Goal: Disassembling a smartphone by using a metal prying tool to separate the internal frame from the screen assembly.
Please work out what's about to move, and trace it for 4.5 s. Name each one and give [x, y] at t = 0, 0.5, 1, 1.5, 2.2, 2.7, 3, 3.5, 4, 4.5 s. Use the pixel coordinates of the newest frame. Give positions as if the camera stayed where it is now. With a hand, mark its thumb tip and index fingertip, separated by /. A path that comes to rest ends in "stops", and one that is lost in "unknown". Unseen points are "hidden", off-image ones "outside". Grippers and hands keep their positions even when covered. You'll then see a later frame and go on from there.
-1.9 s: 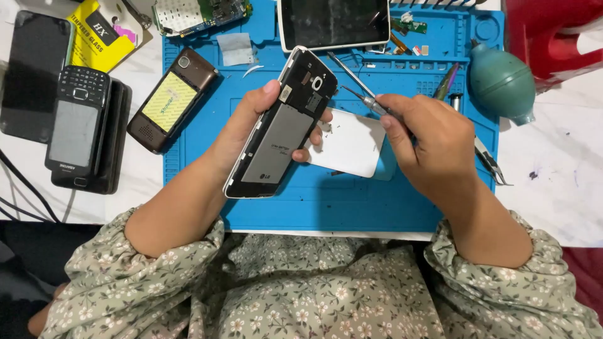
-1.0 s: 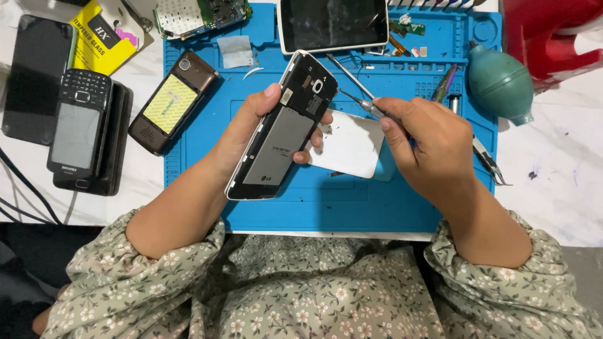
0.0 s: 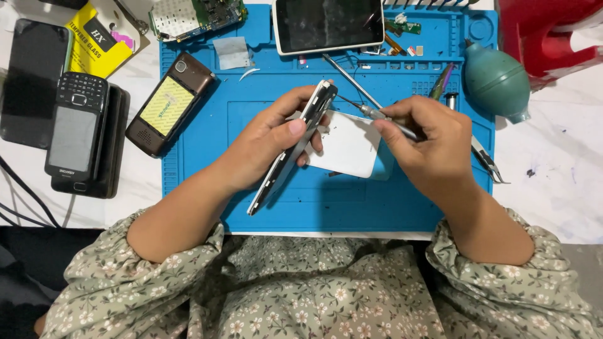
LG smartphone with back cover removed: [293, 147] [292, 146] [292, 148] [287, 143] [309, 174] [291, 141] [263, 112] [256, 115] [262, 115] [247, 111]
silver precision screwdriver: [379, 117] [381, 116] [374, 115] [393, 110] [385, 131] [383, 132] [378, 132] [365, 136] [370, 130] [371, 107]
left hand: [304, 122]/[330, 97] [300, 124]/[331, 94] [302, 126]/[332, 92] [300, 117]/[328, 90] [333, 146]/[360, 129] [284, 103]/[333, 88] [224, 63]/[294, 62] [193, 63]/[304, 68] [196, 65]/[282, 36] [183, 71]/[281, 64]
right hand: [378, 122]/[384, 117] [377, 123]/[393, 121] [384, 115]/[382, 108] [388, 115]/[391, 107] [364, 129]/[369, 132] [370, 129]/[366, 131] [367, 135]/[364, 131] [359, 141]/[359, 128] [365, 134]/[370, 122] [382, 116]/[379, 97]

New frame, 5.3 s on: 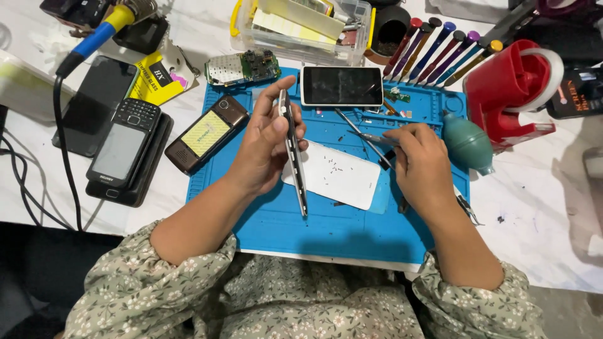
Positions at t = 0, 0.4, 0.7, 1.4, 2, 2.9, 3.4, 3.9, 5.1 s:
LG smartphone with back cover removed: [294, 153] [292, 152] [292, 153] [294, 154] [309, 155] [310, 166] [312, 167] [313, 172] [314, 173]
silver precision screwdriver: [377, 139] [362, 144] [359, 148] [363, 149] [365, 160] stops
long metal prying tool: [363, 137] [363, 137] [363, 137] [363, 137] [363, 137] [363, 137] [363, 137] [374, 137] [414, 131]
white phone back cover: [332, 174] [332, 174] [332, 174] [332, 174] [332, 174] [336, 178] [341, 174] [342, 174] [346, 177]
left hand: [282, 119]/[292, 80] [280, 111]/[290, 81] [281, 110]/[292, 83] [285, 114]/[295, 85] [297, 125]/[296, 98] [307, 136]/[309, 110] [309, 139]/[301, 109] [311, 144]/[306, 124] [312, 143]/[311, 127]
right hand: [401, 147]/[386, 136] [380, 154]/[372, 143] [383, 152]/[369, 147] [390, 149]/[379, 140] [484, 123]/[483, 119] [391, 167]/[396, 155] [389, 162]/[386, 150] [401, 158]/[393, 145] [413, 137]/[410, 139]

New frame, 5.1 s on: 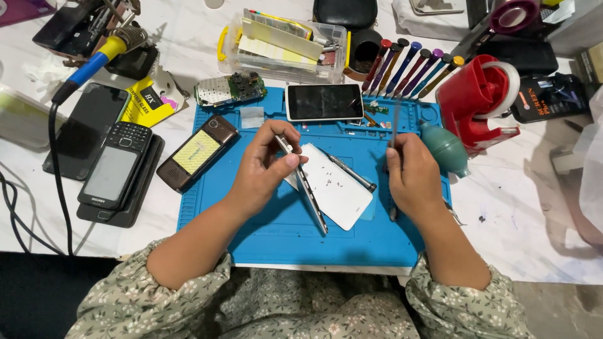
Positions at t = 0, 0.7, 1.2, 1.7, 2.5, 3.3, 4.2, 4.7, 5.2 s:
long metal prying tool: [394, 141] [442, 142] [438, 130] [439, 140] [452, 139] [456, 133] [444, 133] stops
right hand: [393, 147]/[390, 149] [417, 146]/[414, 140] [416, 142]/[420, 134] [408, 150]/[488, 103] [412, 145]/[421, 141] [414, 142]/[432, 133] [404, 148]/[418, 138] stops

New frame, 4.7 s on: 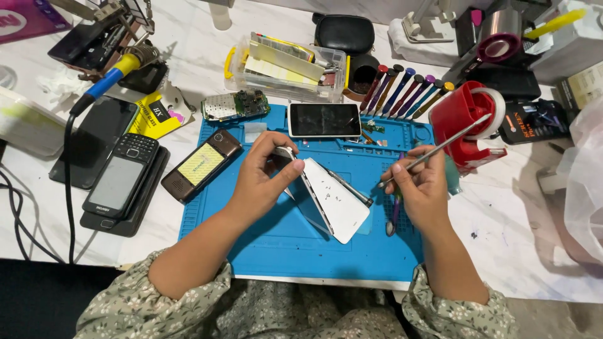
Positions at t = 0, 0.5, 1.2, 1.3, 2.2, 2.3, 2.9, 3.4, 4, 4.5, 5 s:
LG smartphone with back cover removed: [305, 192] [303, 193] [305, 193] [305, 192] [306, 193] [307, 192] [320, 200] [323, 192] [309, 177] stops
long metal prying tool: [434, 151] [435, 150] [437, 150] [437, 151] [436, 152] [437, 153] [439, 160] [445, 148] [411, 155] [404, 166] [407, 178]
left hand: [301, 161]/[294, 153] [301, 162]/[294, 155] [302, 162]/[293, 154] [302, 162]/[295, 154] [300, 162]/[293, 154] [301, 162]/[293, 153] [332, 179]/[311, 168] [344, 169]/[325, 155] [318, 147]/[305, 146] [322, 151]/[308, 149] [323, 153]/[315, 149]
right hand: [398, 164]/[411, 153] [396, 165]/[409, 154] [397, 165]/[410, 155] [397, 166]/[409, 155] [397, 167]/[410, 156] [398, 166]/[411, 155] [390, 170]/[392, 170] [386, 176]/[392, 173] [354, 161]/[368, 156] [347, 178]/[363, 171] [345, 189]/[356, 182]

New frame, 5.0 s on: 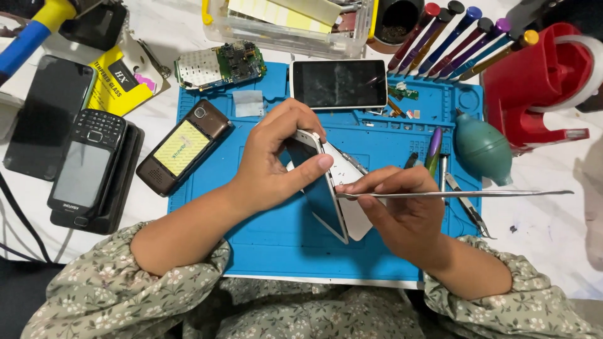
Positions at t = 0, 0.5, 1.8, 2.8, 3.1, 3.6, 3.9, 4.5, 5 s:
LG smartphone with back cover removed: [318, 186] [321, 180] [330, 186] [319, 193] [316, 191] [323, 190] [323, 200] [330, 211] [330, 199]
long metal prying tool: [454, 194] [460, 194] [463, 241] [448, 241] [422, 226] [440, 197] [457, 196] [464, 205] [473, 205]
left hand: [333, 154]/[322, 143] [336, 148]/[318, 139] [342, 160]/[326, 144] [339, 160]/[323, 146] [331, 157]/[317, 146] [328, 151]/[315, 145] [331, 162]/[316, 152] [333, 176]/[317, 166] [342, 167]/[326, 160]
right hand: [362, 198]/[379, 191] [371, 188]/[389, 186] [371, 198]/[386, 204] [343, 204]/[354, 212] [361, 182]/[367, 191] [376, 179]/[383, 180] [387, 175]/[400, 176] [390, 177]/[399, 178] [379, 197]/[397, 195]

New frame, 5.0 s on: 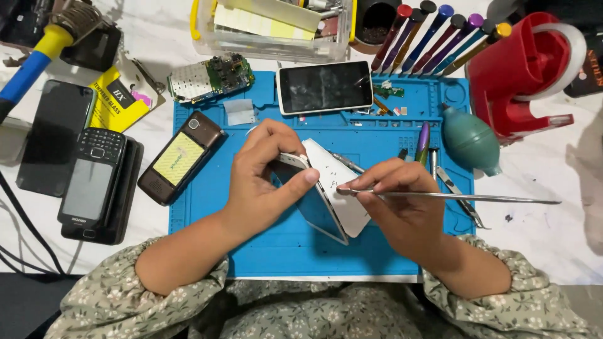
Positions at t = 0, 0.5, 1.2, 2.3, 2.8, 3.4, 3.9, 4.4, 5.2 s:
LG smartphone with back cover removed: [312, 198] [320, 199] [332, 201] [311, 210] [312, 216] [330, 206] [326, 203] [328, 205] [272, 184]
long metal prying tool: [449, 197] [447, 203] [458, 188] [437, 273] [432, 272] [481, 236] [485, 216] [482, 225] [476, 212]
left hand: [320, 167]/[307, 162] [326, 174]/[311, 163] [332, 193]/[318, 166] [280, 167]/[306, 175] [292, 190]/[317, 184] [345, 248]/[333, 154] [332, 209]/[322, 156] [335, 215]/[322, 166] [243, 174]/[282, 95]
right hand: [361, 193]/[377, 191] [358, 202]/[373, 200] [362, 205]/[377, 199] [358, 242]/[369, 238] [356, 238]/[365, 238] [403, 223]/[416, 218] [397, 225]/[412, 216] [390, 231]/[407, 224] [394, 189]/[409, 184]

